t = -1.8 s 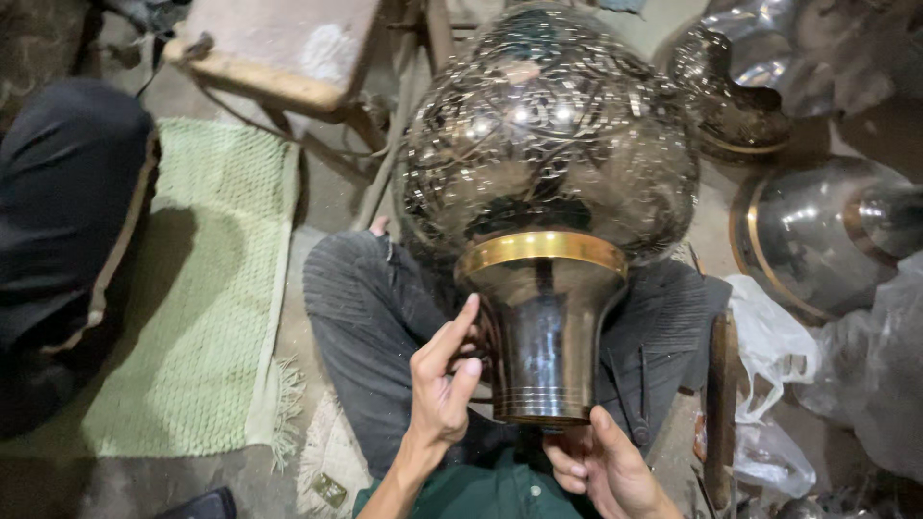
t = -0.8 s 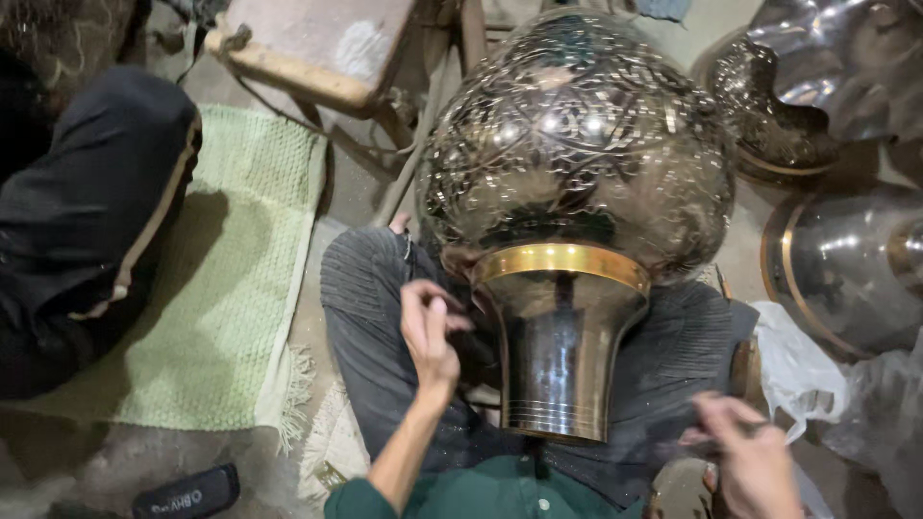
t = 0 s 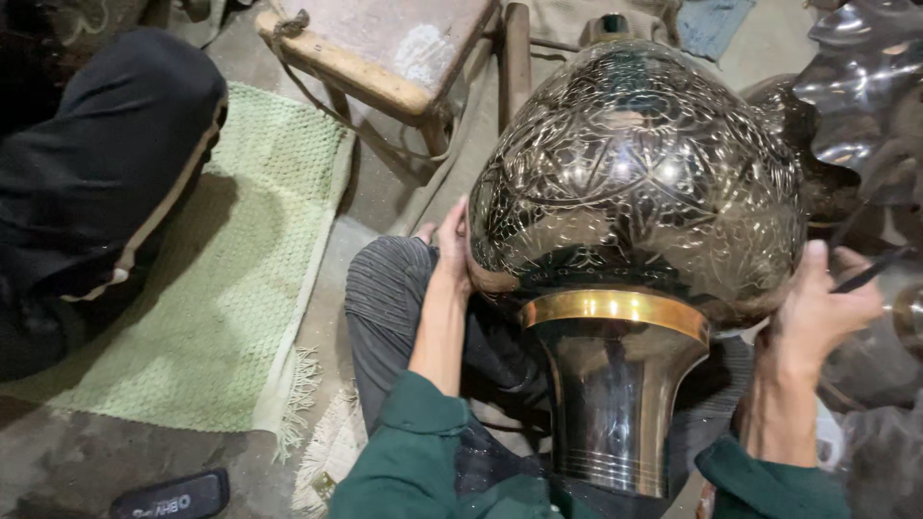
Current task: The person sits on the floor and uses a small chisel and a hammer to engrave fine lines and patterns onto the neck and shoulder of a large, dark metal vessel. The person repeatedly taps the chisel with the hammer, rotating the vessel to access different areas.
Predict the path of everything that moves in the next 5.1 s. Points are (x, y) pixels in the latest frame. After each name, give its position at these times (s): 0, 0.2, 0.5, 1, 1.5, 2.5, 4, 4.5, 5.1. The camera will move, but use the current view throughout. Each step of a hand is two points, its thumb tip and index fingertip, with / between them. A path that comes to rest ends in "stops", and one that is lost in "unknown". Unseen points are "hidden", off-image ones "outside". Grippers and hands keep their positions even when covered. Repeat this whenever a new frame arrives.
large engraved dark metal vessel: (629, 245) (619, 263) (627, 260) (644, 271) (632, 272) (622, 268) (608, 260) (630, 280) (647, 262)
black metal divider compass: (865, 274) (783, 328) (785, 364) (793, 487) (753, 463) hidden hidden outside (657, 471)
left hand: (463, 199)/(486, 201) (481, 180)/(487, 171) (580, 228)/(525, 147) (646, 456)/(660, 407) (647, 452)/(668, 400) (593, 490)/(612, 454) (588, 471)/(606, 452) (577, 505)/(578, 438) (495, 186)/(486, 153)
right hand: (809, 254)/(820, 253) (755, 308)/(745, 299) (688, 343)/(686, 338) (738, 464)/(807, 419) (720, 459)/(755, 406) (736, 384)/(652, 354) (705, 354)/(669, 320) (810, 444)/(857, 420) (685, 407)/(702, 403)

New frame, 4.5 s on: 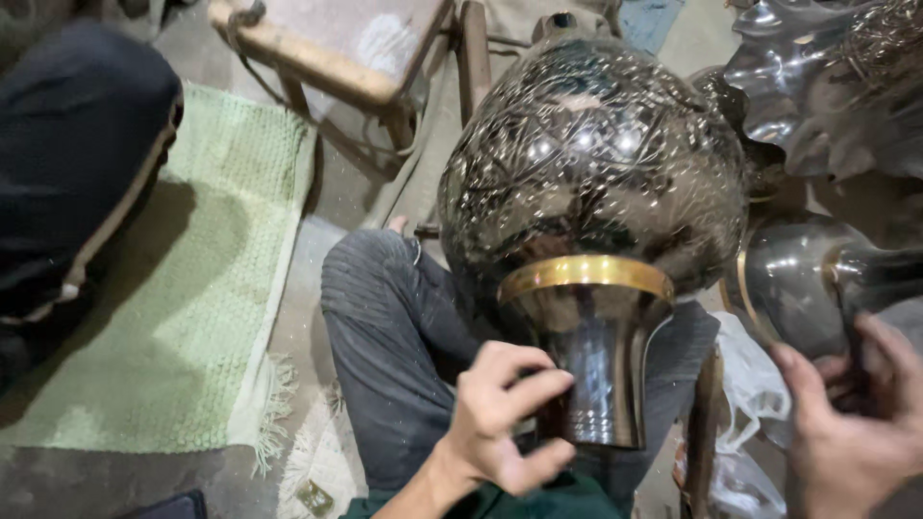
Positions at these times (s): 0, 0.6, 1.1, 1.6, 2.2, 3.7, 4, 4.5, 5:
large engraved dark metal vessel: (591, 219) (614, 209) (579, 228) (577, 232) (568, 243) (579, 231) stops
black metal divider compass: (857, 368) (633, 417) (633, 417) (633, 417) (633, 417) (633, 417) (633, 417) (712, 411) (623, 237)
left hand: (562, 437)/(558, 375) (462, 153)/(451, 126) (416, 131)/(444, 131) (413, 145)/(424, 135) (396, 203)/(416, 204) (430, 223)/(424, 216) (517, 262)/(525, 257) (606, 345)/(616, 304) (600, 286)/(618, 256)
right hand: (760, 366)/(795, 337) (653, 360)/(667, 355) (709, 211)/(653, 195) (733, 237)/(672, 225) (758, 253)/(711, 223) (667, 407)/(671, 391) (658, 439)/(626, 412) (734, 419)/(729, 405) (639, 300)/(638, 262)

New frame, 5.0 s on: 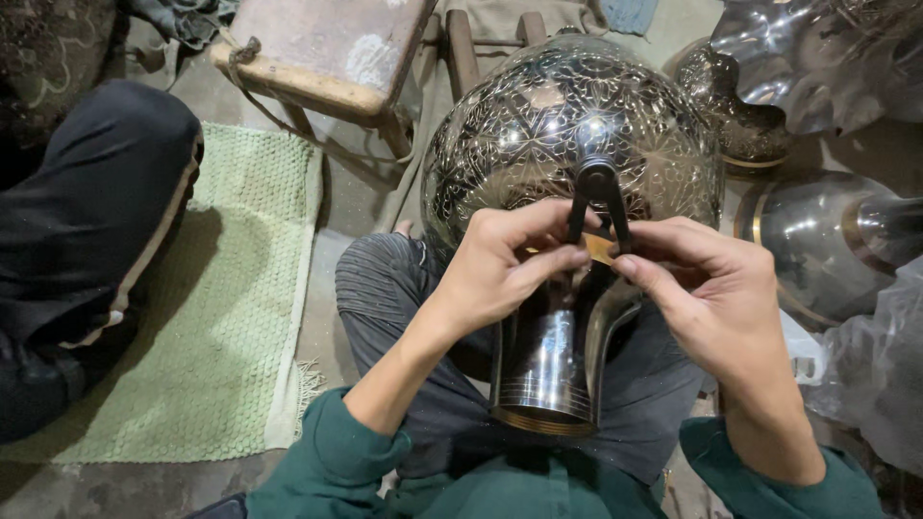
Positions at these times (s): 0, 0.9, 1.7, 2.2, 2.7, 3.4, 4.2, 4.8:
black metal divider compass: (597, 202) (603, 197) (660, 246) (675, 267) (668, 270) (669, 275) (648, 260) (385, 42)
left hand: (581, 253)/(595, 222) (582, 255)/(583, 191) (593, 273)/(627, 232) (609, 270)/(639, 246) (613, 273)/(634, 249) (610, 272)/(637, 251) (609, 262)/(641, 237) (427, 76)/(411, 65)
right hand: (622, 263)/(615, 225) (630, 253)/(629, 223) (642, 278)/(649, 248) (637, 291)/(652, 262) (632, 283)/(641, 265) (632, 284)/(640, 268) (655, 293)/(677, 262) (711, 232)/(669, 208)

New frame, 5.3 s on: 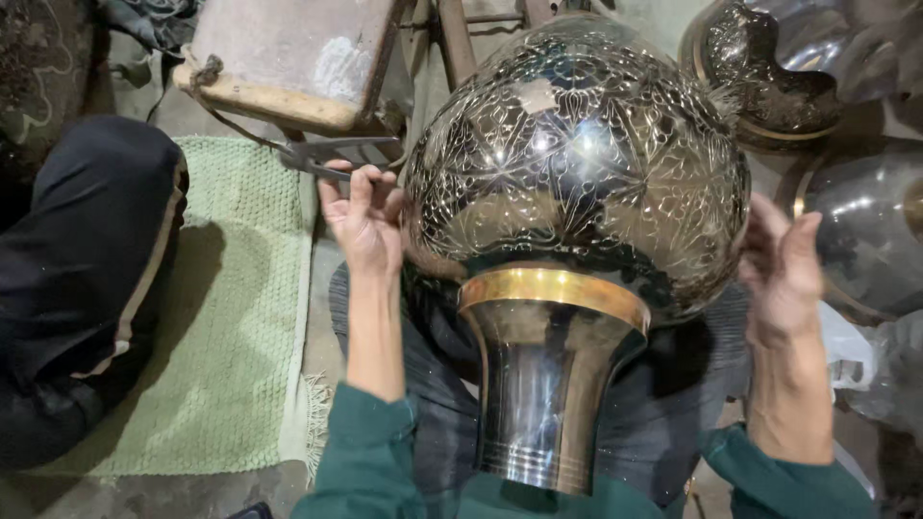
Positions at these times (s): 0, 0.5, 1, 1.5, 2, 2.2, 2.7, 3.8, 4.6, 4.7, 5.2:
black metal divider compass: (335, 159) (560, 236) (564, 233) (604, 243) (658, 288) (664, 294) (655, 297) (503, 180) (346, 172) (341, 182) (522, 240)
left hand: (357, 173)/(346, 161) (549, 292)/(557, 260) (545, 290)/(560, 246) (565, 300)/(581, 259) (581, 323)/(613, 287) (582, 326)/(614, 290) (575, 332)/(616, 299) (511, 234)/(521, 223) (359, 177)/(362, 166) (358, 190)/(354, 176) (529, 288)/(530, 269)
right hand: (815, 214)/(739, 190) (634, 300)/(625, 260) (619, 296)/(610, 263) (631, 305)/(627, 282) (627, 324)/(628, 298) (628, 322)/(629, 301) (623, 317)/(626, 299) (767, 291)/(780, 264) (830, 196)/(723, 156) (848, 186)/(743, 155) (624, 302)/(623, 249)

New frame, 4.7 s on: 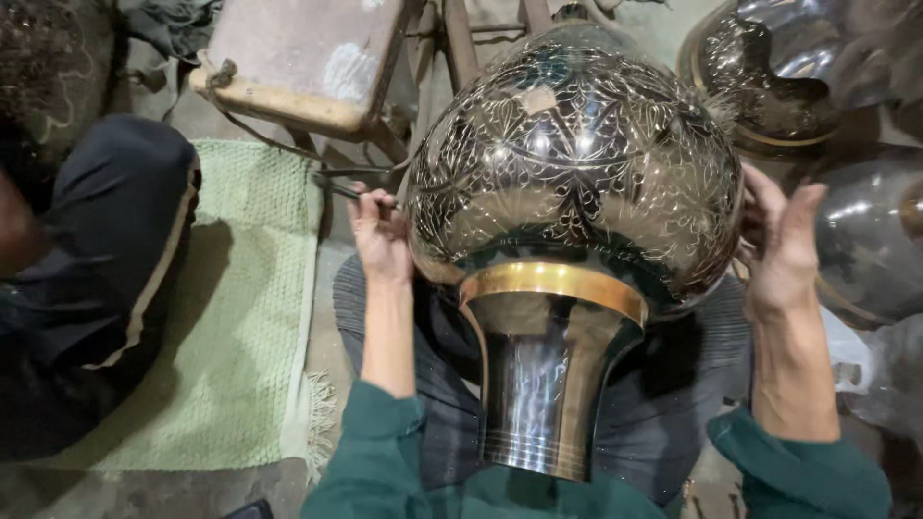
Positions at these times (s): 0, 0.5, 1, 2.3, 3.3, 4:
black metal divider compass: (346, 187) (516, 241) (521, 224) (581, 267) (594, 295) (318, 121)
left hand: (362, 195)/(359, 182) (522, 287)/(523, 268) (520, 282)/(524, 256) (538, 304)/(548, 263) (537, 313)/(571, 282) (402, 157)/(392, 142)
right hand: (828, 195)/(733, 166) (613, 301)/(611, 250) (577, 279)/(566, 243) (592, 311)/(583, 276) (598, 317)/(593, 291) (824, 253)/(813, 224)

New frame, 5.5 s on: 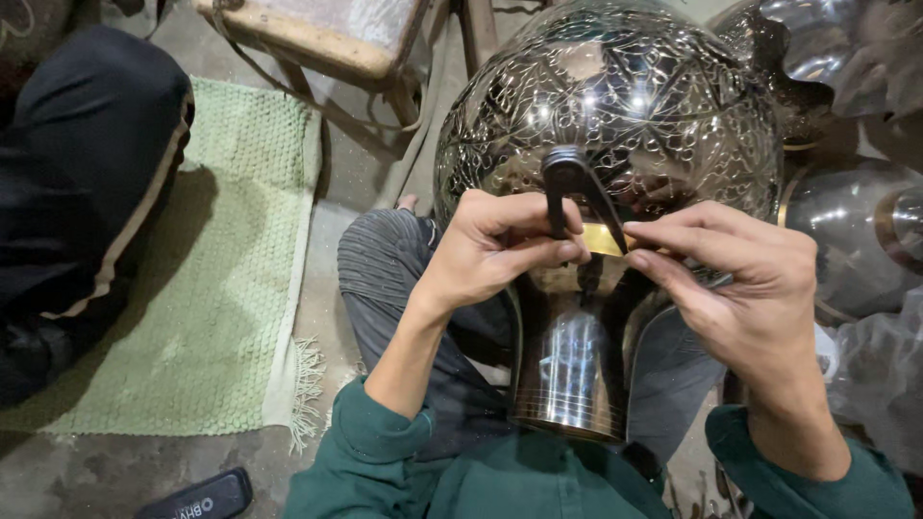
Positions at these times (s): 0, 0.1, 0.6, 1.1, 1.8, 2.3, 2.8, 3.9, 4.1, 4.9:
black metal divider compass: (577, 196) (577, 192) (592, 197) (600, 200) (644, 248) (643, 253) (645, 254) (656, 234) (709, 233) (707, 237)
left hand: (569, 252)/(576, 230) (568, 250)/(575, 226) (576, 254)/(588, 218) (577, 257)/(593, 214) (582, 277)/(627, 236) (590, 278)/(626, 239) (590, 281)/(627, 240) (607, 270)/(640, 237) (653, 264)/(693, 221) (651, 269)/(693, 225)
right hand: (633, 254)/(632, 214) (632, 250)/(630, 214) (638, 252)/(641, 225) (636, 260)/(637, 222) (644, 282)/(645, 248) (642, 279)/(650, 250) (643, 281)/(647, 252) (667, 294)/(677, 268) (689, 290)/(705, 266) (687, 288)/(705, 265)

